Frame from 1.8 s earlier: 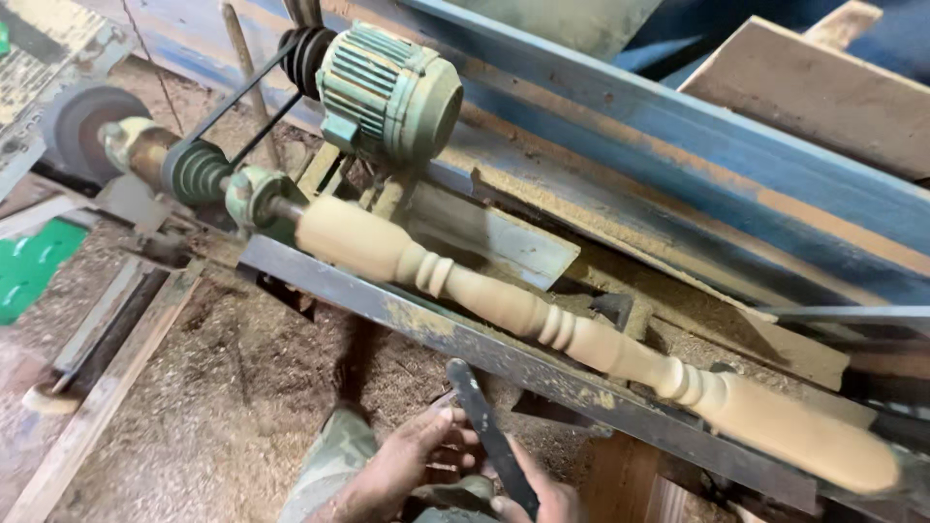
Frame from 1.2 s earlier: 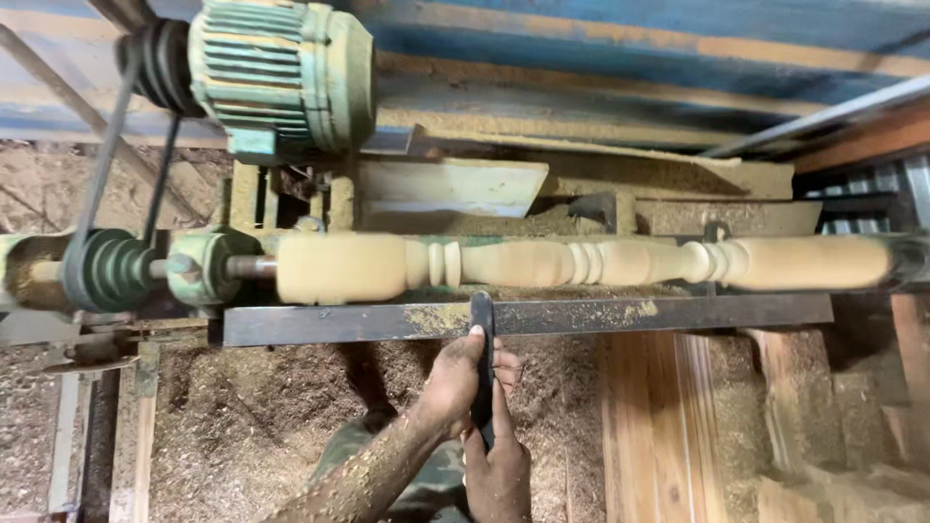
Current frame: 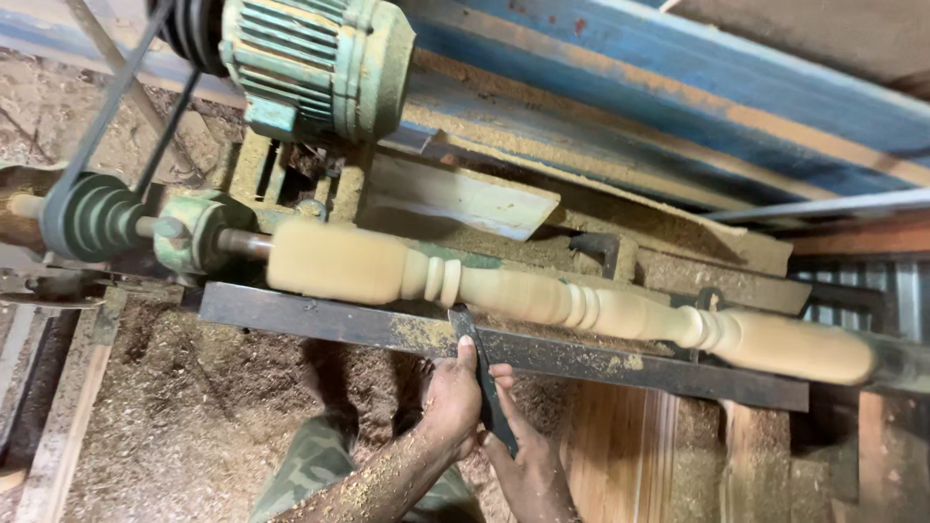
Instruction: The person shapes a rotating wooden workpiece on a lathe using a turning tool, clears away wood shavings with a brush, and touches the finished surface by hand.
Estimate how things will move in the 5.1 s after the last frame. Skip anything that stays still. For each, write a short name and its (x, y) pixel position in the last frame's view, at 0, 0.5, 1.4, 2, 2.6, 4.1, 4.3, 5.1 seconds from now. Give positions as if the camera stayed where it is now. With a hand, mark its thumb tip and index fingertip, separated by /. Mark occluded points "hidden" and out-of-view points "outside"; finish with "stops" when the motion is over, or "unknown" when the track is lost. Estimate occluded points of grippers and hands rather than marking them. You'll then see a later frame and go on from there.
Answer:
narrow black round-nosed turning tool: (482, 378) (250, 404) outside outside hidden hidden hidden hidden
wide flat chisel with wooden handle: hidden outside outside outside (338, 501) (525, 408) (524, 407) (532, 412)
left hand: (463, 341)/(494, 362) (55, 432)/(104, 415) outside outside (163, 497)/(256, 480) (534, 382)/(548, 408) (532, 381)/(546, 406) (543, 384)/(567, 415)
right hand: (485, 436)/(501, 379) (229, 430)/(216, 380) outside (81, 509)/(56, 477) outside/(402, 516) (509, 472)/(530, 430) (510, 471)/(531, 430) (518, 475)/(537, 430)

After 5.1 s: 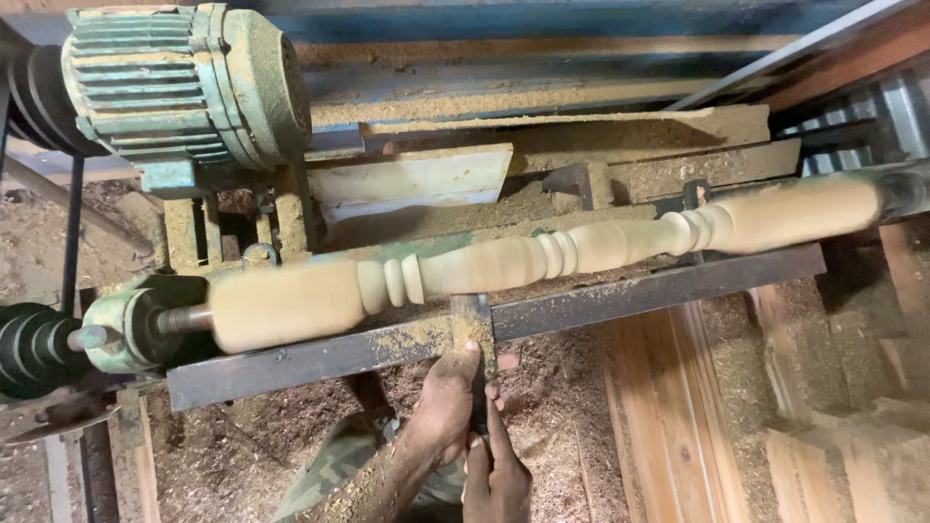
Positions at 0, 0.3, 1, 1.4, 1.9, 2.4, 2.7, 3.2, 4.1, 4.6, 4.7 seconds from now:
wide flat chisel with wooden handle: (480, 373) (482, 373) (487, 374) (496, 374) (508, 371) (518, 370) (527, 370) (534, 372) (531, 370) (513, 372) (510, 374)
left hand: (467, 346)/(502, 366) (476, 363)/(501, 359) (481, 355)/(499, 363) (489, 339)/(520, 359) (498, 338)/(525, 357) (507, 338)/(535, 355) (516, 335)/(552, 354) (522, 335)/(559, 354) (517, 336)/(535, 342) (497, 340)/(514, 350) (496, 338)/(517, 350)
right hand: (481, 440)/(491, 389) (483, 438)/(495, 392) (490, 437)/(503, 397) (497, 437)/(509, 390) (510, 435)/(520, 395) (520, 431)/(530, 390) (528, 435)/(536, 390) (540, 433)/(544, 385) (536, 432)/(540, 386) (515, 436)/(522, 384) (513, 437)/(520, 387)

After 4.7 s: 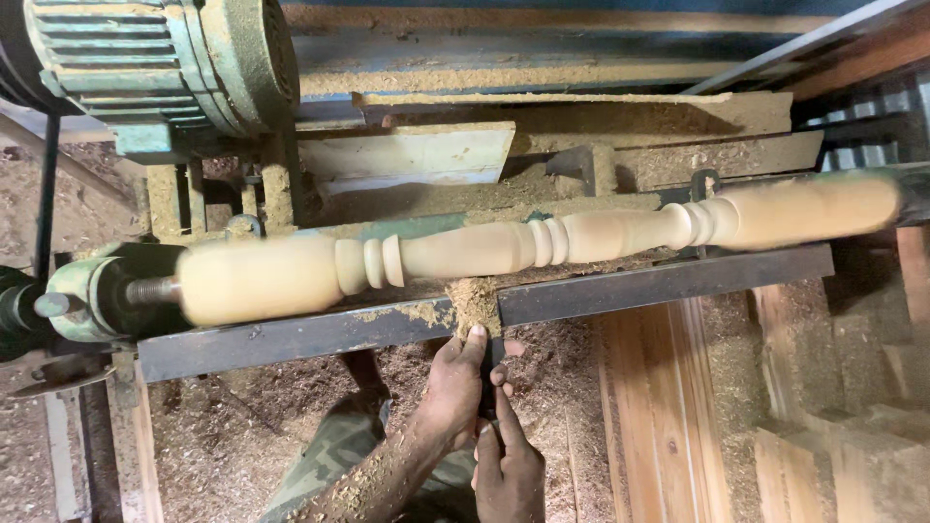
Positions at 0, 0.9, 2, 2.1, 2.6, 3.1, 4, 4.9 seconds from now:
wide flat chisel with wooden handle: (490, 363) (476, 367) (458, 368) (459, 368) (455, 367) (473, 449) (562, 334) (557, 338)
left hand: (476, 326)/(498, 340) (458, 334)/(486, 350) (442, 329)/(481, 355) (440, 330)/(480, 354) (440, 331)/(475, 355) (361, 336)/(446, 375) (527, 316)/(559, 327) (522, 319)/(549, 328)
right hand: (489, 428)/(500, 377) (473, 432)/(487, 383) (454, 433)/(469, 384) (457, 433)/(471, 386) (448, 432)/(465, 378) (500, 483)/(508, 443) (599, 387)/(591, 348) (589, 393)/(583, 356)

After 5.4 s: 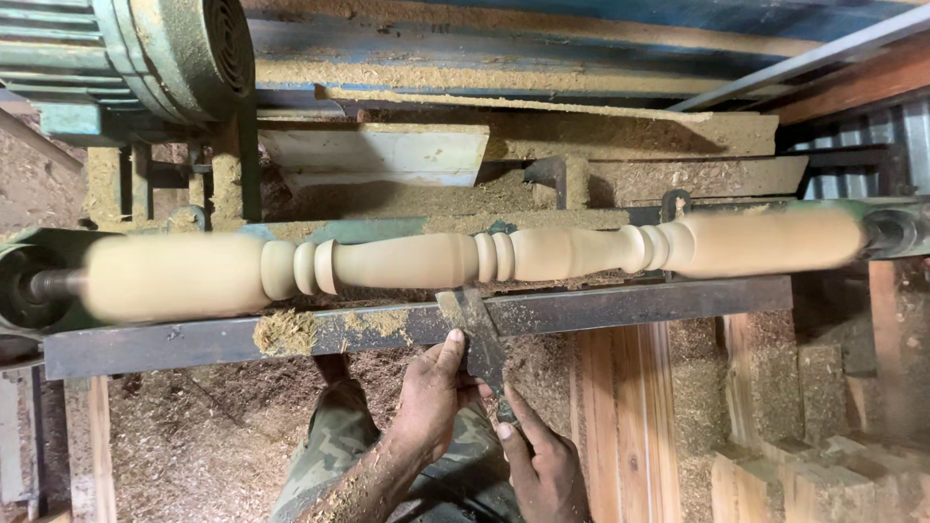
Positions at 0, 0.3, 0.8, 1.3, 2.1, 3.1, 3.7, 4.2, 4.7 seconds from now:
wide flat chisel with wooden handle: (487, 360) (481, 361) (477, 364) (470, 362) (459, 362) (467, 360) (481, 360) (490, 353) (497, 351)
left hand: (454, 335)/(482, 352) (450, 333)/(477, 351) (445, 334)/(464, 361) (441, 333)/(454, 364) (431, 331)/(450, 361) (438, 330)/(448, 364) (452, 332)/(473, 358) (456, 336)/(483, 354) (462, 331)/(483, 355)
right hand: (506, 429)/(511, 389) (496, 426)/(502, 383) (488, 428)/(500, 387) (477, 433)/(490, 391) (459, 436)/(475, 394) (472, 427)/(485, 382) (500, 426)/(505, 383) (515, 416)/(518, 372) (523, 407)/(523, 365)

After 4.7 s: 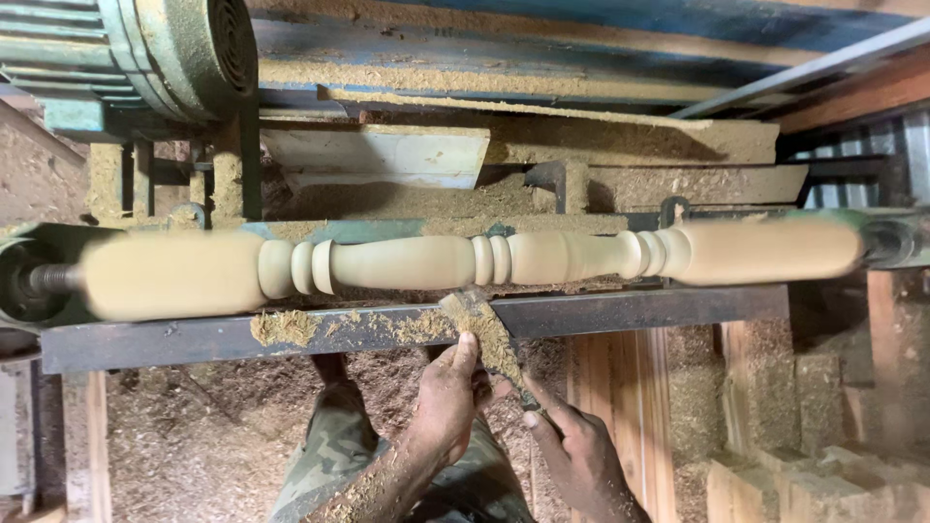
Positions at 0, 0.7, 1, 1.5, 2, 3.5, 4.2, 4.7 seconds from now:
wide flat chisel with wooden handle: (498, 356) (482, 363) (479, 364) (466, 364) (454, 364) (414, 365) (395, 363) (402, 364)
left hand: (464, 334)/(484, 359) (452, 337)/(477, 352) (448, 332)/(465, 359) (441, 329)/(462, 353) (429, 326)/(450, 359) (386, 331)/(418, 358) (369, 330)/(402, 352) (379, 329)/(409, 354)
right hand: (523, 413)/(523, 370) (500, 428)/(509, 387) (492, 432)/(500, 389) (478, 435)/(491, 387) (461, 435)/(474, 392) (404, 437)/(429, 393) (384, 439)/(410, 400) (390, 439)/(418, 401)

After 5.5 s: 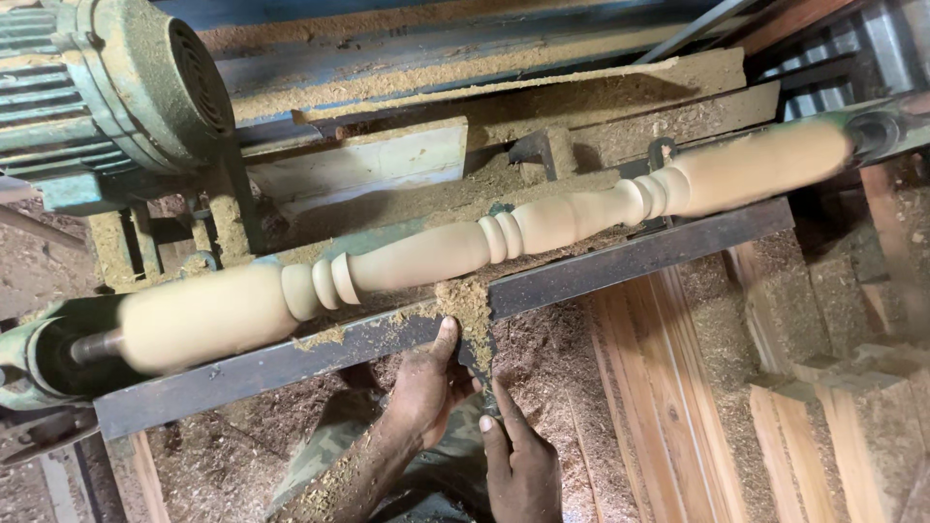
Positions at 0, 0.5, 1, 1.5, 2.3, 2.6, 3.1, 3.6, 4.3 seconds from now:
wide flat chisel with wooden handle: (475, 347) (487, 345) (495, 342) (501, 337) (552, 333) (557, 328) (551, 327) stops
left hand: (447, 323)/(461, 358) (457, 320)/(475, 350) (460, 322)/(487, 343) (465, 321)/(496, 337) (533, 329)/(558, 332) (536, 317)/(563, 326) (527, 311)/(551, 323) (521, 308)/(537, 335) (524, 311)/(546, 333)
right hand: (488, 420)/(497, 378) (507, 419)/(512, 374) (518, 408)/(519, 365) (533, 399)/(527, 358) (584, 401)/(578, 360) (562, 401)/(566, 363) (548, 402)/(559, 360) (536, 410)/(548, 366) (540, 404)/(551, 362)

